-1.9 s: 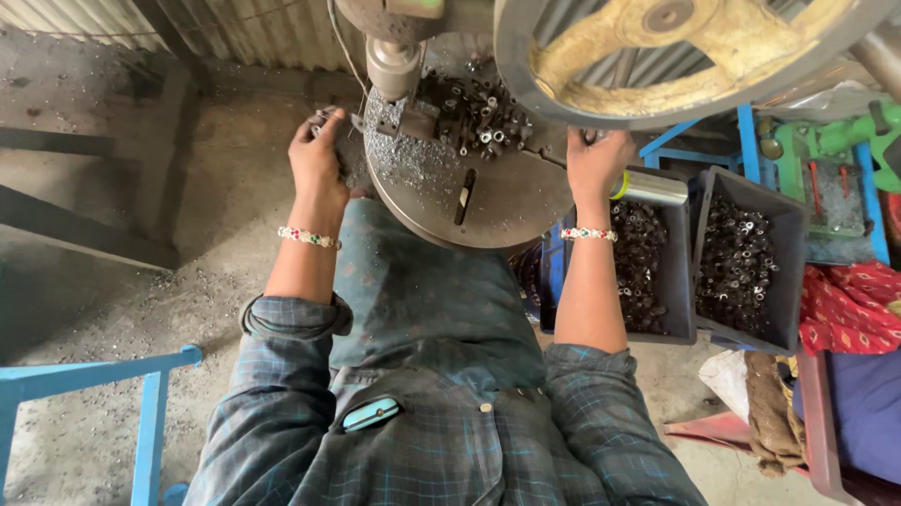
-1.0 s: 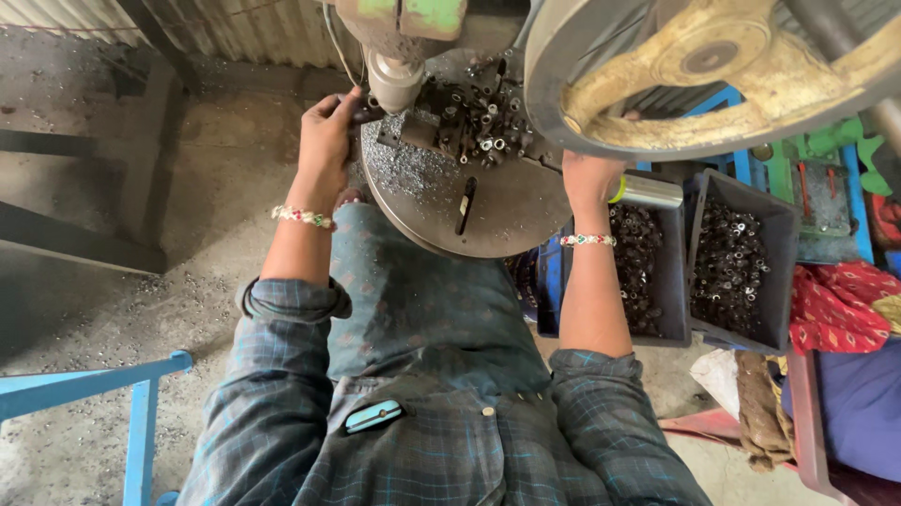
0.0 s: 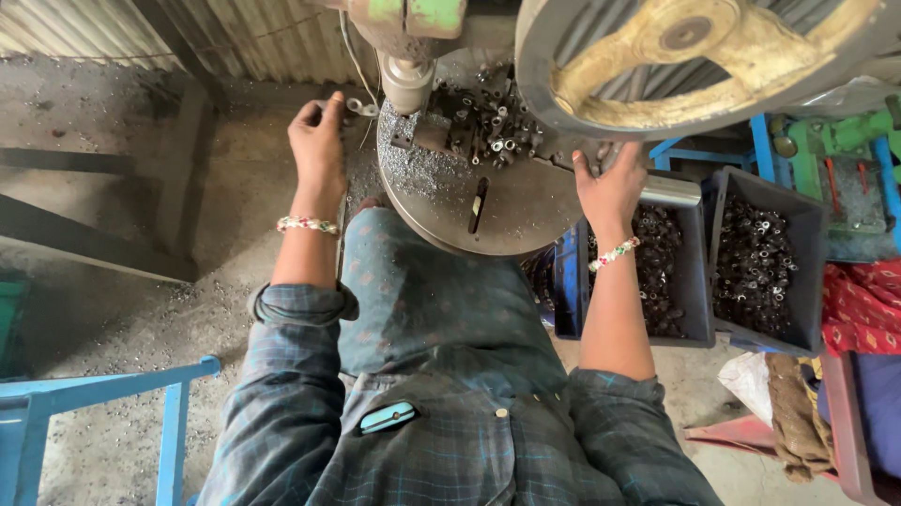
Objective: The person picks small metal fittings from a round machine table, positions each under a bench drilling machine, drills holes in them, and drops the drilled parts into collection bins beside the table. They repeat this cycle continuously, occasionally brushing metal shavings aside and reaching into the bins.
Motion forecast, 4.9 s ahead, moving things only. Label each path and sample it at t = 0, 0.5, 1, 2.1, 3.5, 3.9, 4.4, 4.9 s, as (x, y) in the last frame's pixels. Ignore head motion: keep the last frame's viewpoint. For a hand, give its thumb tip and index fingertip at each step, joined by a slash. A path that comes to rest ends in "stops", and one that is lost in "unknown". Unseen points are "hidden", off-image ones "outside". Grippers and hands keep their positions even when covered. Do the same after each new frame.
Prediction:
steel drill feed lever: (614, 146) (608, 150) (624, 9) (607, 127) (608, 152) (606, 159) outside (616, 150)
handful of small metal fittings: (352, 107) (375, 117) (372, 132) hidden hidden hidden hidden hidden
handful of small metal fittings: hidden hidden hidden (503, 123) (359, 120) (372, 124) (370, 126) (342, 113)
left hand: (338, 95)/(342, 111) (374, 101)/(374, 112) (377, 109)/(372, 121) (517, 135)/(516, 122) (362, 102)/(359, 100) (377, 107)/(376, 105) (382, 115)/(382, 114) (343, 94)/(344, 104)
right hand: (575, 156)/(622, 133) (572, 148)/(610, 138) (586, 33)/(625, 6) (571, 142)/(626, 116) (580, 146)/(600, 146) (583, 148)/(599, 139) (584, 30)/(619, 8) (578, 159)/(626, 134)

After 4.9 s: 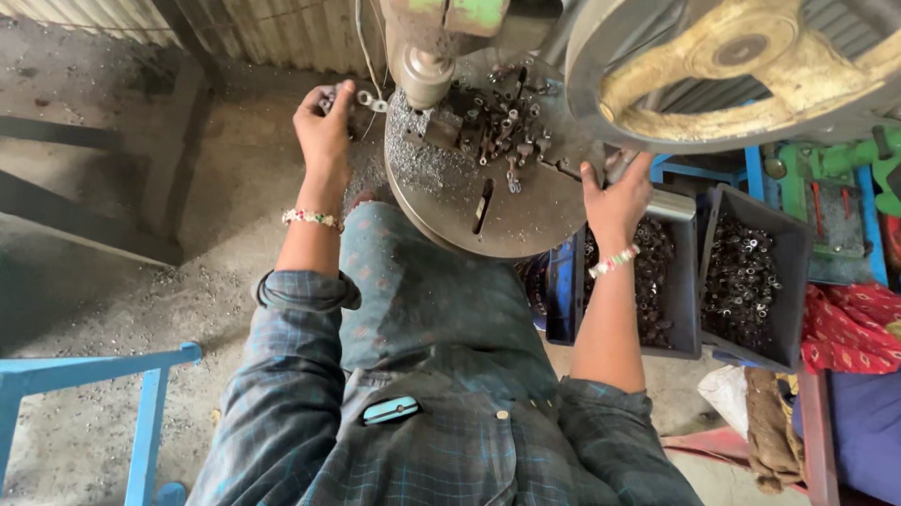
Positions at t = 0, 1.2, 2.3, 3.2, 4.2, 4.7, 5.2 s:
steel drill feed lever: (619, 160) (643, 18) (616, 128) (638, 137) (646, 152) (642, 143) (661, 7)
handful of small metal fittings: (349, 100) (384, 118) (705, 286) hidden hidden hidden hidden
handful of small metal fittings: hidden hidden hidden (498, 156) (389, 116) (398, 120) (391, 116)
left hand: (352, 81)/(352, 91) (394, 96)/(390, 105) (717, 281)/(697, 275) (514, 186)/(516, 161) (390, 98)/(389, 95) (401, 101)/(402, 103) (399, 101)/(401, 99)
right hand: (581, 165)/(631, 145) (598, 49)/(648, 39) (575, 161)/(608, 149) (592, 149)/(625, 148) (604, 155)/(633, 149) (600, 147)/(625, 128) (619, 31)/outside

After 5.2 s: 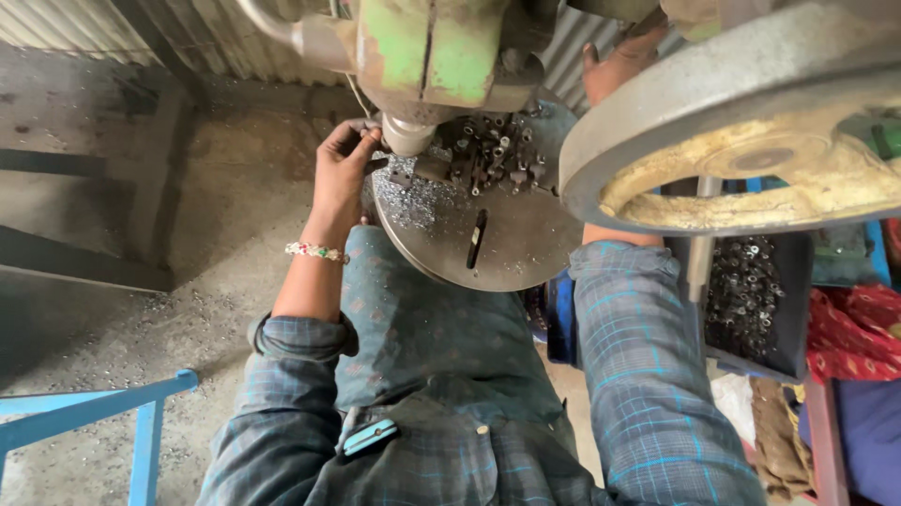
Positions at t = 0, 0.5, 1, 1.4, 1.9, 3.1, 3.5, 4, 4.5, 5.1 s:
steel drill feed lever: (645, 28) (625, 175) (616, 177) (612, 146) (611, 133) (611, 176) (620, 160) (631, 164) (628, 181) (618, 192)
handful of small metal fittings: (369, 146) (350, 134) (369, 140) (374, 155) (348, 131) hidden hidden hidden hidden hidden
handful of small metal fittings: hidden hidden hidden hidden hidden hidden hidden (438, 208) (366, 150) (363, 146)
pile of dark metal fittings: (496, 152) (496, 152) (496, 152) (496, 152) (496, 152) (513, 136) (473, 177) (491, 202) stops
left hand: (377, 131)/(379, 129) (336, 112)/(337, 123) (364, 113)/(357, 127) (372, 127)/(366, 142) (346, 106)/(347, 116) (552, 134)/(551, 110) (527, 180)/(531, 163) (445, 213)/(442, 191) (381, 154)/(369, 135) (375, 152)/(365, 127)
right hand: (603, 52)/(653, 21) (578, 188)/(632, 166) (575, 182)/(618, 175) (578, 120)/(612, 101) (580, 123)/(625, 107) (573, 187)/(611, 179) (577, 183)/(626, 166) (585, 183)/(641, 163) (589, 186)/(639, 165) (588, 182)/(624, 174)

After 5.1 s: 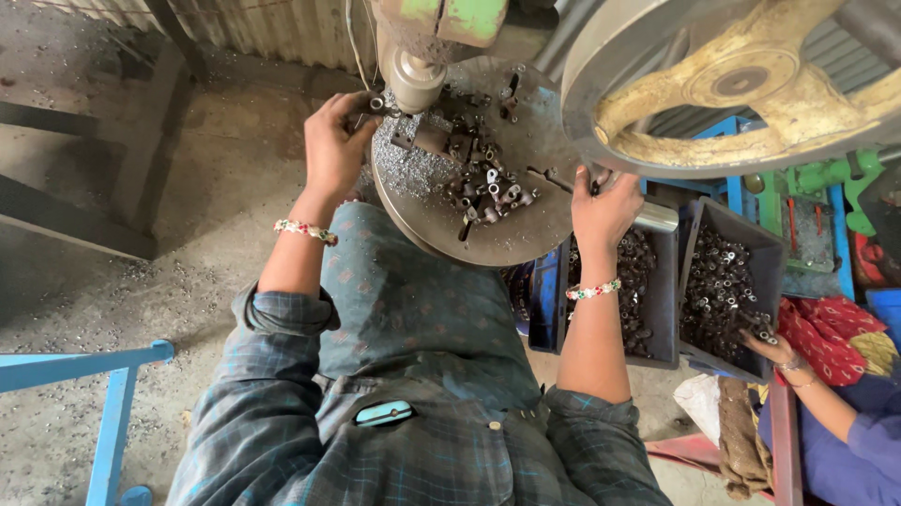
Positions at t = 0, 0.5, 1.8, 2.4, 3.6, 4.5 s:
steel drill feed lever: (608, 180) (603, 181) (603, 168) (593, 178) (615, 155) (606, 163)
handful of small metal fittings: (366, 112) (372, 112) (356, 108) (373, 111) (418, 186) (362, 120)
left hand: (377, 120)/(369, 94) (385, 122)/(384, 95) (354, 86)/(357, 106) (380, 95)/(380, 110) (441, 191)/(433, 181) (378, 126)/(364, 106)
right hand: (581, 169)/(615, 162) (581, 168)/(606, 168) (568, 167)/(617, 148) (566, 168)/(588, 157) (574, 159)/(640, 145) (576, 159)/(610, 151)

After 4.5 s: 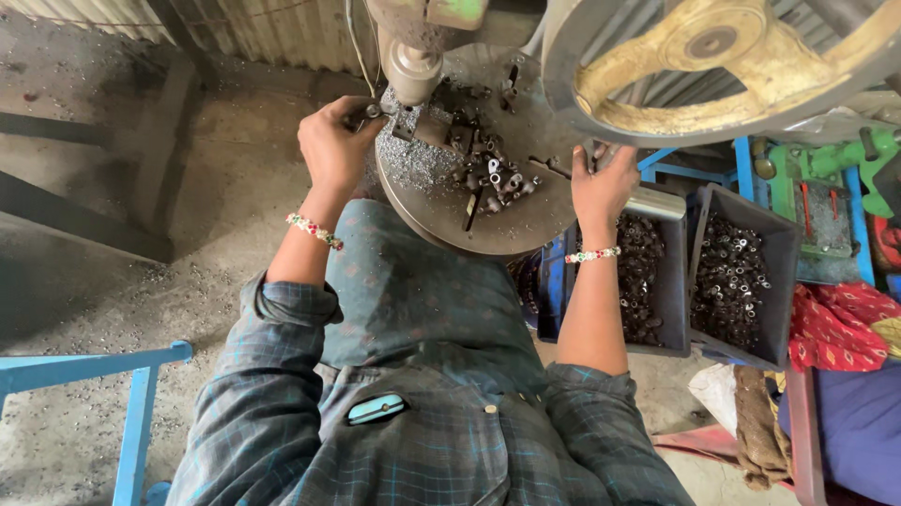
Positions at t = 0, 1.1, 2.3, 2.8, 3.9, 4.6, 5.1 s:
steel drill feed lever: (608, 152) (637, 8) (599, 149) (628, 72) (617, 128) (616, 142) (613, 142)
handful of small metal fittings: (363, 117) (366, 112) (376, 119) (377, 113) (419, 166) (375, 112) (373, 106)
left hand: (379, 122)/(365, 104) (379, 100)/(381, 102) (386, 84)/(378, 105) (389, 81)/(388, 98) (422, 178)/(412, 164) (383, 116)/(378, 102) (375, 113)/(373, 96)
right hand: (578, 149)/(612, 139) (595, 28)/outside (568, 151)/(601, 137) (587, 62)/(622, 52) (576, 135)/(610, 122) (584, 135)/(606, 144) (581, 135)/(606, 141)

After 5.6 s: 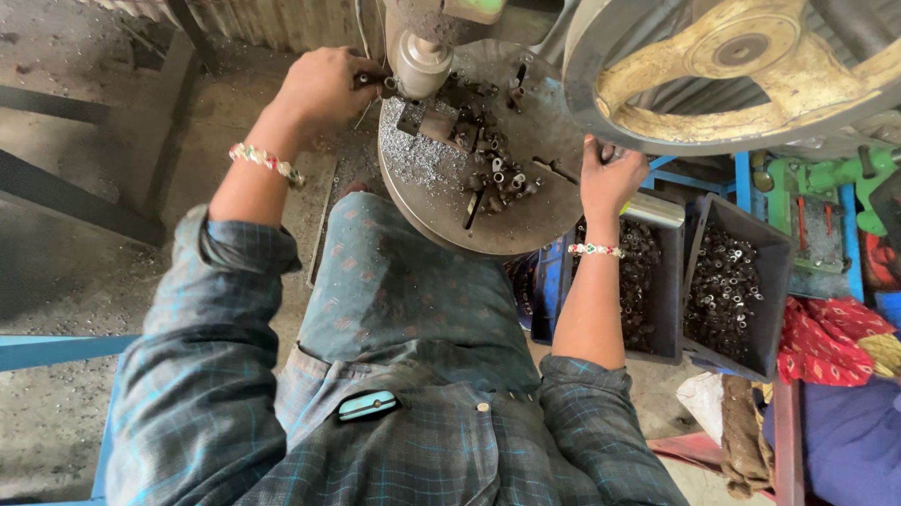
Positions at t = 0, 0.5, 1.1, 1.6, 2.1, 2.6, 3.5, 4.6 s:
steel drill feed lever: (614, 152) (611, 125) (604, 160) (613, 154) (599, 151) (634, 73) (601, 122) (624, 137)
handful of small metal fittings: (377, 84) (372, 94) (332, 87) (360, 104) (376, 118) (380, 115) (563, 307) hidden
left hand: (379, 98)/(380, 79) (388, 101)/(386, 85) (337, 72)/(340, 80) (367, 76)/(369, 91) (388, 86)/(391, 98) (394, 73)/(398, 80) (582, 282)/(582, 287) (508, 188)/(508, 177)
right hand: (588, 138)/(604, 144) (579, 110)/(595, 103) (572, 154)/(602, 150) (574, 157)/(641, 129) (567, 139)/(604, 113) (590, 55)/(635, 34) (553, 159)/(624, 109) (576, 149)/(629, 123)

